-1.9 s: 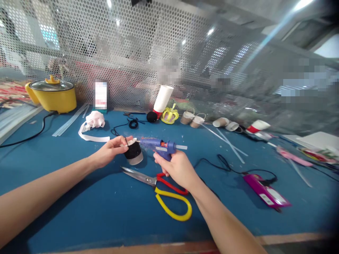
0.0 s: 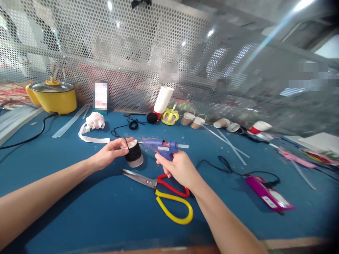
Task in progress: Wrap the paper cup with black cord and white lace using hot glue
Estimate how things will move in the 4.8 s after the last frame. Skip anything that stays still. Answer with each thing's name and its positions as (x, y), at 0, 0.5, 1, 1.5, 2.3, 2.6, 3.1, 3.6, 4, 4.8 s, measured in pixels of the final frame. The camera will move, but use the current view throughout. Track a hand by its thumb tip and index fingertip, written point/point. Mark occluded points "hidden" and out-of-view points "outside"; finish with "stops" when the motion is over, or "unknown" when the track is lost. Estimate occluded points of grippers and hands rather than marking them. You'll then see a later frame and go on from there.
paper cup wrapped in black cord: (135, 155) (135, 155) (135, 154) (134, 155) (134, 154) (133, 155) (132, 155) (132, 156) (133, 160) (135, 166)
blue hot glue gun: (163, 147) (163, 147) (163, 146) (163, 149) (164, 143) (167, 136) (152, 138) (154, 140) (156, 142) (156, 142)
black cord: (127, 143) (127, 143) (127, 142) (126, 143) (127, 143) (127, 142) (128, 142) (131, 144) (143, 146) (145, 147)
left hand: (129, 150)/(125, 150) (130, 150)/(125, 150) (130, 150)/(126, 150) (129, 150)/(126, 149) (130, 151)/(125, 150) (131, 153)/(126, 153) (131, 158)/(128, 158) (131, 158)/(128, 159) (132, 153)/(128, 153) (131, 156)/(128, 155)
right hand: (157, 155)/(161, 165) (156, 156)/(159, 164) (156, 156)/(160, 165) (155, 158)/(159, 166) (156, 151)/(157, 158) (163, 138)/(163, 144) (150, 134)/(153, 139) (131, 138)/(131, 141) (151, 140)/(148, 137) (155, 149)/(152, 147)

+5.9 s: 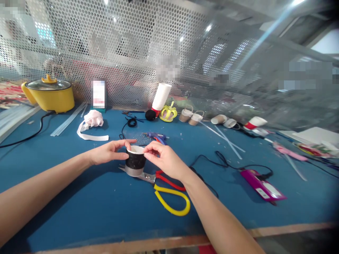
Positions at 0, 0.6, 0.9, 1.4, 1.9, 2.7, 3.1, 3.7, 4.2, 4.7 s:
paper cup wrapped in black cord: (136, 161) (133, 160) (134, 157) (133, 158) (134, 156) (133, 156) (132, 154) (132, 148) stops
blue hot glue gun: (156, 137) (156, 137) (156, 137) (156, 137) (156, 137) (157, 138) (166, 129) (156, 148) (153, 149) (152, 148)
black cord: (144, 151) (138, 152) (140, 150) (139, 149) (140, 133) (128, 140) (127, 139) (125, 137) stops
left hand: (130, 157)/(129, 153) (135, 155)/(134, 155) (135, 152)/(133, 151) (135, 151)/(133, 152) (135, 150)/(131, 152) (133, 153)/(130, 153) (130, 147)/(126, 147) (130, 141)/(125, 144) stops
right hand: (145, 153)/(143, 156) (141, 154)/(137, 154) (143, 152)/(137, 149) (142, 150)/(136, 146) (141, 118)/(139, 116) (158, 140)/(159, 140) (160, 140)/(161, 140) (151, 156)/(155, 165) (150, 155)/(152, 160) (150, 155)/(152, 162)

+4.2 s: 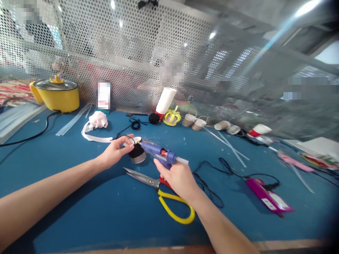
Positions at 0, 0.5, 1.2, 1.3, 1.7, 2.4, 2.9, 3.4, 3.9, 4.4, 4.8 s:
blue hot glue gun: (160, 154) (160, 154) (163, 151) (163, 152) (163, 149) (160, 154) (164, 149) (161, 154) (165, 148) (169, 139) (162, 138)
left hand: (135, 145)/(130, 147) (135, 146)/(130, 148) (134, 146)/(130, 148) (134, 146)/(130, 148) (134, 146)/(130, 147) (135, 146)/(130, 148) (135, 147)/(130, 148) (134, 146)/(131, 148) (135, 147)/(130, 148) (135, 148)/(130, 148) (134, 153)/(132, 155)
right hand: (156, 160)/(157, 165) (156, 160)/(158, 167) (158, 157)/(163, 169) (157, 159)/(162, 169) (158, 156)/(162, 166) (155, 161)/(160, 172) (158, 155)/(160, 163) (155, 162)/(158, 171) (159, 155)/(159, 162) (161, 145)/(163, 148) (162, 140)/(163, 147)

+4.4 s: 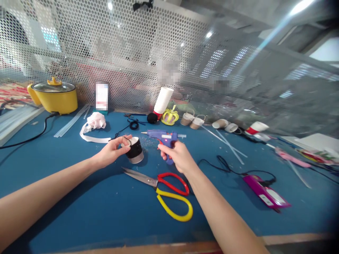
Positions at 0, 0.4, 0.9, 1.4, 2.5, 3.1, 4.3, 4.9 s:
paper cup wrapped in black cord: (135, 151) (135, 152) (135, 155) (136, 155) (137, 162) (134, 161) (136, 156) (135, 157)
black cord: (129, 140) (129, 141) (132, 145) (145, 140) (144, 143) (142, 143) (141, 143) (133, 141)
left hand: (132, 147)/(127, 148) (132, 152)/(130, 154) (133, 156)/(132, 158) (134, 148)/(129, 151) (133, 150)/(129, 152) (138, 155)/(135, 154) (138, 152)/(133, 152) (134, 150)/(129, 150)
right hand: (158, 145)/(160, 147) (159, 139)/(161, 146) (131, 143)/(133, 149) (149, 140)/(151, 142) (146, 146)/(148, 149) (142, 147)/(146, 150) (143, 138)/(145, 140) (139, 120)/(137, 121)

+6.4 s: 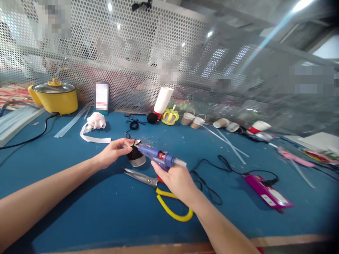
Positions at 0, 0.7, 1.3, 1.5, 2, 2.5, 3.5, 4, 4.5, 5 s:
blue hot glue gun: (159, 157) (159, 156) (161, 154) (163, 152) (164, 152) (162, 155) (163, 153) (164, 153) (165, 148) (170, 134)
right hand: (155, 161)/(155, 164) (154, 161)/(155, 164) (156, 159)/(157, 165) (157, 159)/(158, 166) (157, 158)/(159, 166) (155, 161)/(155, 165) (156, 160)/(157, 167) (156, 159)/(157, 166) (158, 155)/(162, 166) (163, 138)/(164, 143)

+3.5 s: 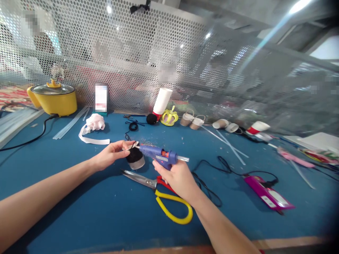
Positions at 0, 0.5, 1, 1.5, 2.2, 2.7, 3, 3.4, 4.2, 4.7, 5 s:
paper cup wrapped in black cord: (136, 156) (136, 156) (136, 156) (134, 156) (132, 159) (132, 164) (132, 166) (133, 169) (133, 163) stops
blue hot glue gun: (161, 155) (162, 155) (163, 150) (169, 135) (156, 141) stops
black cord: (132, 143) (132, 143) (133, 143) (134, 143) (134, 145) (141, 145) (143, 149) (143, 153) (137, 152) (137, 153) (139, 148)
left hand: (131, 151)/(127, 153) (131, 152)/(127, 153) (131, 151)/(127, 154) (130, 153)/(127, 154) (130, 159)/(128, 160) (128, 153)/(126, 154) (127, 156)/(128, 155) (127, 159)/(128, 158) (137, 159)/(134, 160) (137, 158)/(134, 158) (134, 155)/(130, 155)
right hand: (155, 162)/(156, 169) (155, 161)/(156, 168) (157, 156)/(161, 168) (162, 139)/(163, 144) (137, 151)/(134, 152) (145, 151)/(148, 156) (146, 152)/(149, 157) (146, 154)/(150, 158) (141, 156)/(144, 160) (140, 156)/(143, 160) (143, 157)/(144, 160)

